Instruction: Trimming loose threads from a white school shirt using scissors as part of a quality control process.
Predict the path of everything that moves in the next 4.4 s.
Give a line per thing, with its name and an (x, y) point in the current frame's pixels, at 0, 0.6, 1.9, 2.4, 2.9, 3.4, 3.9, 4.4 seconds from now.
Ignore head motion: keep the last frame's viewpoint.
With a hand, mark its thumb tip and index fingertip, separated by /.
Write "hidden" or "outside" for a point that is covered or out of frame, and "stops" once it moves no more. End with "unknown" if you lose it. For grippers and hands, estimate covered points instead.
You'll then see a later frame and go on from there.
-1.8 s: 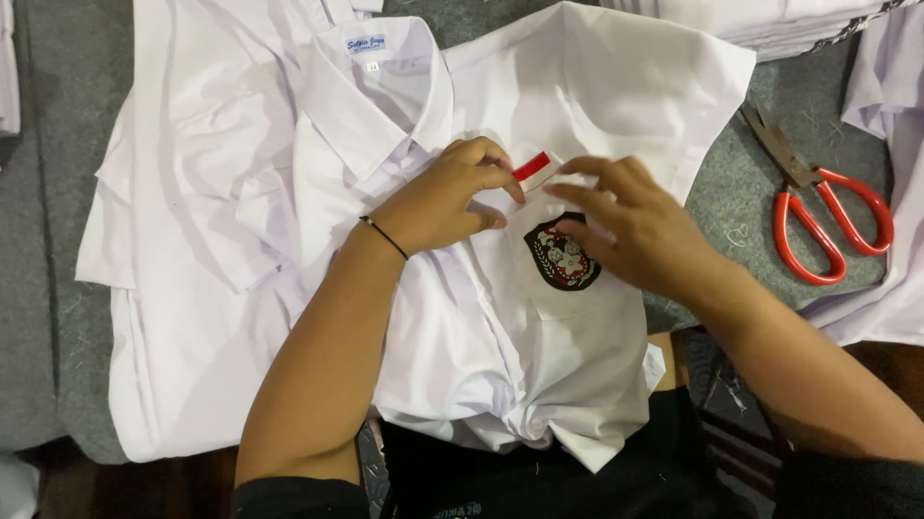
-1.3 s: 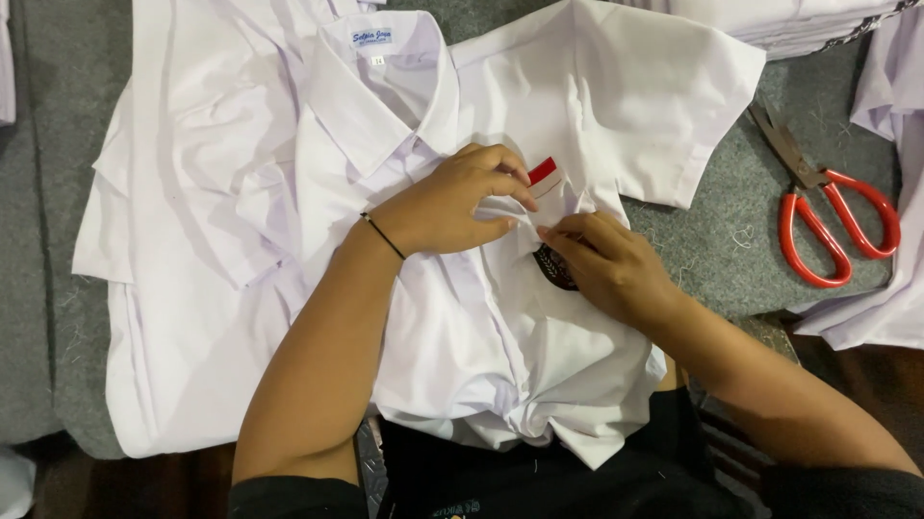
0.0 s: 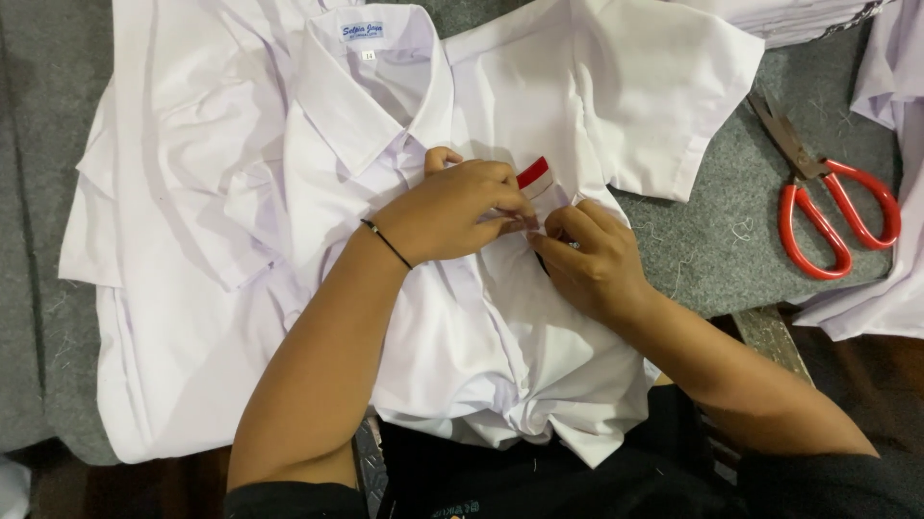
red-handled scissors: (814, 179) (814, 179) (814, 179) (814, 179) (806, 180) (848, 201) (625, 260) (631, 258)
left hand: (516, 226)/(520, 228) (520, 229)/(511, 226) (478, 212)/(509, 214) (470, 210)/(510, 217) (482, 208)/(504, 219) (474, 208)/(500, 218) (503, 203)/(499, 228) (515, 202)/(506, 219)
right hand: (545, 228)/(538, 247) (543, 233)/(535, 246) (653, 223)/(653, 210) (812, 230)/(826, 208) (795, 222)/(852, 207) (842, 242)/(869, 234) (673, 288)/(666, 232) (671, 290)/(658, 235)

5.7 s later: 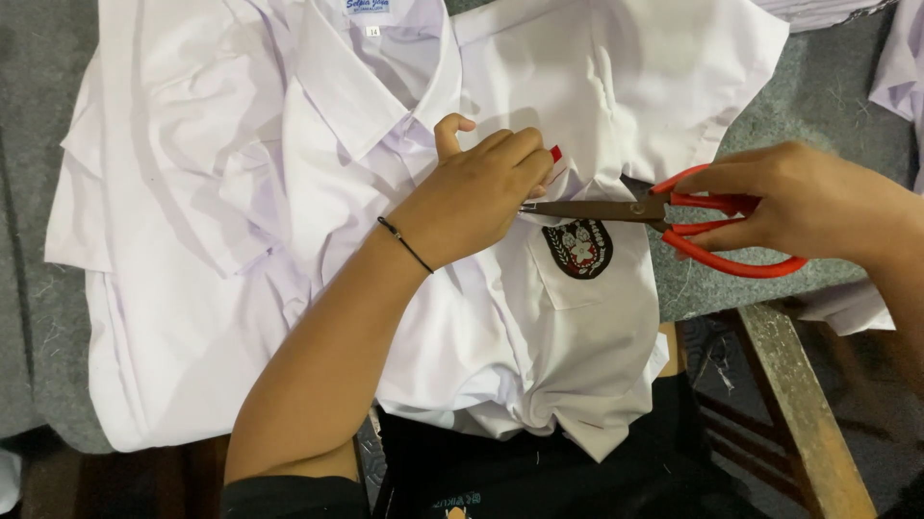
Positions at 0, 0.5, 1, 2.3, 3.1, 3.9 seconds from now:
red-handled scissors: (658, 212) (655, 236) (663, 227) (648, 240) (656, 233) (756, 215)
left hand: (508, 174)/(523, 194) (499, 175)/(521, 196) (501, 172)/(526, 194) (498, 170)/(523, 192) (491, 176)/(525, 191) (530, 177)/(525, 192)
right hand: (694, 242)/(672, 198) (668, 287)/(657, 223) (683, 271)/(671, 220) (655, 295)/(645, 231) (674, 276)/(658, 237) (752, 263)/(770, 218)

